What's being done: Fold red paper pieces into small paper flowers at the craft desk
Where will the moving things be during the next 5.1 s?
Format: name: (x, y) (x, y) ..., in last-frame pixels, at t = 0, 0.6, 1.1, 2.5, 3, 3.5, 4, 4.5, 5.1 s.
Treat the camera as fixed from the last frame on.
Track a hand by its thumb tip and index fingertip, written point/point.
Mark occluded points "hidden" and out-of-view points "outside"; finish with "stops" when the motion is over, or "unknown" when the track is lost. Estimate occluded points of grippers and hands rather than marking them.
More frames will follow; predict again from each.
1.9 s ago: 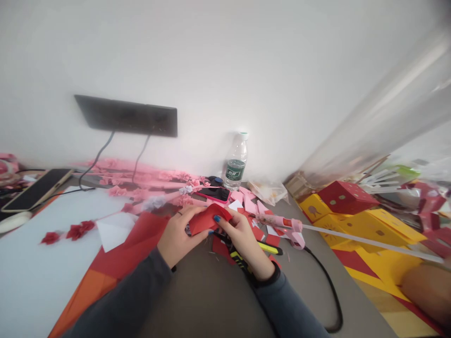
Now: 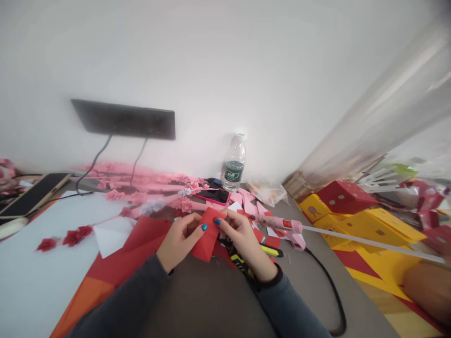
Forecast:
left hand: (207, 224)/(207, 228) (206, 223)/(204, 230) (206, 223)/(203, 230) (217, 238)/(214, 237) (218, 237)/(217, 243) (218, 239)/(218, 241) (218, 239)/(218, 242) (220, 245)/(219, 247) (224, 251)/(223, 261)

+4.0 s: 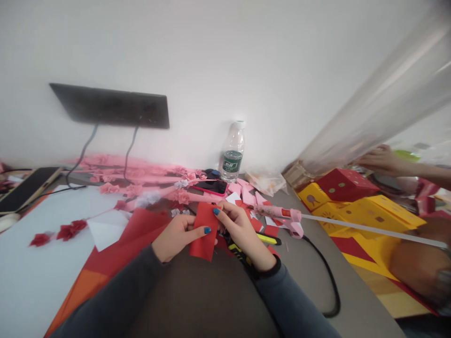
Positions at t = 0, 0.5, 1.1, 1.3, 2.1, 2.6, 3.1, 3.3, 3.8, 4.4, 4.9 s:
small red paper square: (204, 231) (205, 232) (209, 230) (209, 230) (219, 227) (219, 224) (206, 218) (205, 217) (207, 216) (206, 217) (213, 215)
left hand: (215, 230)/(215, 232) (217, 235)/(216, 238) (221, 241)/(220, 251) (223, 240)/(219, 249) (226, 238)/(220, 257) (221, 234)/(219, 245) (195, 215)/(202, 214) (198, 218)/(205, 218) (194, 214)/(202, 214) (195, 215)/(201, 214) (191, 215)/(194, 226)
right hand: (215, 208)/(216, 219) (214, 209)/(217, 220) (214, 208)/(215, 218) (214, 210)/(212, 217) (223, 203)/(221, 213) (226, 200)/(225, 211) (215, 210)/(213, 201) (209, 216)/(207, 220) (227, 206)/(225, 208) (217, 208)/(215, 212) (235, 198)/(231, 203)

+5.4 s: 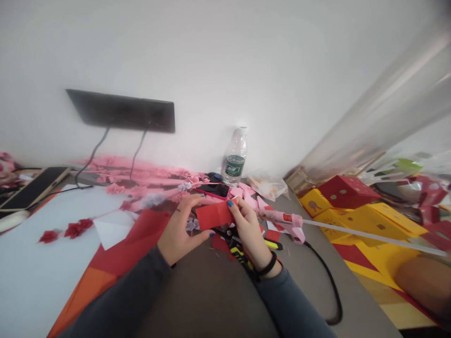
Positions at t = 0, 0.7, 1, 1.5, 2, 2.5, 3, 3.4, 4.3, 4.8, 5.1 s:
small red paper square: (214, 215) (214, 224) (208, 214) (214, 206) (211, 201) (211, 205) (212, 213) (211, 212) (209, 207) stops
left hand: (209, 227)/(206, 201) (206, 230)/(216, 213) (195, 209)/(199, 217) (189, 216)/(204, 203) (193, 210)/(194, 207) (201, 220)/(207, 217) (199, 226)/(214, 222) (201, 219)/(204, 215) (198, 221)/(204, 211) (201, 215)/(191, 201) (203, 216)/(198, 213)
right hand: (229, 201)/(229, 211) (224, 203)/(224, 216) (217, 209)/(225, 220) (232, 201)/(231, 193) (222, 210)/(227, 210) (223, 206)/(225, 207) (218, 212)/(219, 214) (215, 212)/(216, 216) (220, 208)/(224, 215) (215, 213)/(213, 215) (212, 216)/(211, 216)

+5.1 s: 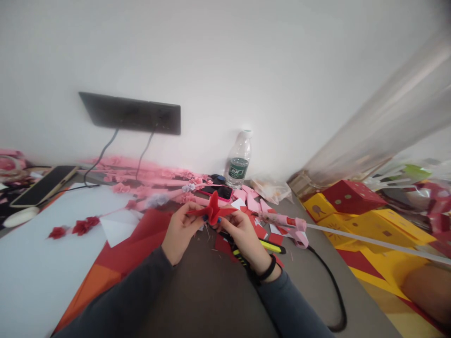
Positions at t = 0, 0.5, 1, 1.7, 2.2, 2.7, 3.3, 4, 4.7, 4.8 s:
small red paper square: (214, 209) (213, 211) (211, 209) (211, 209) (216, 208) (216, 209) (219, 225) (212, 223) stops
left hand: (207, 217)/(202, 214) (210, 220)/(203, 211) (210, 220)/(207, 211) (214, 219)/(212, 215) (214, 218)/(207, 223) (210, 214)/(203, 224) (209, 218)/(206, 226) (212, 220)/(209, 221) (209, 218)/(209, 222) (209, 219)/(209, 225)

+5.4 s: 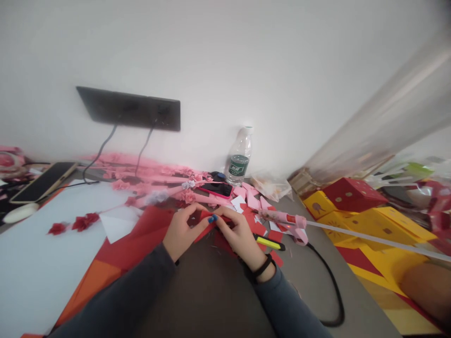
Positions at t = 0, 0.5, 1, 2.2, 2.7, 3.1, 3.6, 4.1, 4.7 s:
small red paper square: (206, 222) (206, 210) (203, 212) (207, 222) stops
left hand: (209, 214)/(207, 216) (199, 204)/(194, 210) (200, 202)/(202, 204) (206, 209)/(208, 212) (208, 212)/(210, 212) (210, 214)/(214, 213) (211, 219)/(209, 216) (212, 219)/(213, 214) (210, 212)/(208, 215)
right hand: (215, 213)/(212, 221) (227, 203)/(230, 214) (222, 211)/(216, 212) (215, 221)/(209, 222) (213, 220)/(217, 226) (213, 216)/(220, 220) (213, 215)/(221, 220) (213, 215)/(221, 220) (211, 216)/(218, 218)

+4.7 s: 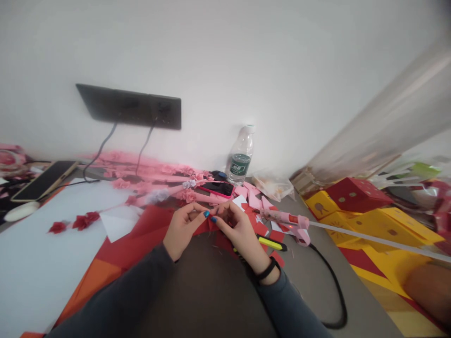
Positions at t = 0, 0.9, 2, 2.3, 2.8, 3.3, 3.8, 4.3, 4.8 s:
small red paper square: (210, 223) (210, 222) (216, 221) (214, 218) (215, 215) (214, 212) (211, 212) (212, 213) (213, 217)
left hand: (211, 212)/(209, 215) (209, 210)/(209, 212) (210, 213)/(208, 218) (206, 209)/(205, 215) (216, 222)/(210, 220) (214, 219)/(209, 218) (215, 220)/(214, 214) (210, 220)/(215, 216) (213, 212)/(216, 215)
right hand: (212, 215)/(219, 217) (215, 214)/(219, 222) (216, 213)/(222, 223) (217, 211)/(221, 220) (219, 211)/(219, 216) (225, 207)/(229, 202) (228, 208)/(228, 201) (223, 209)/(233, 205) (223, 214)/(213, 215)

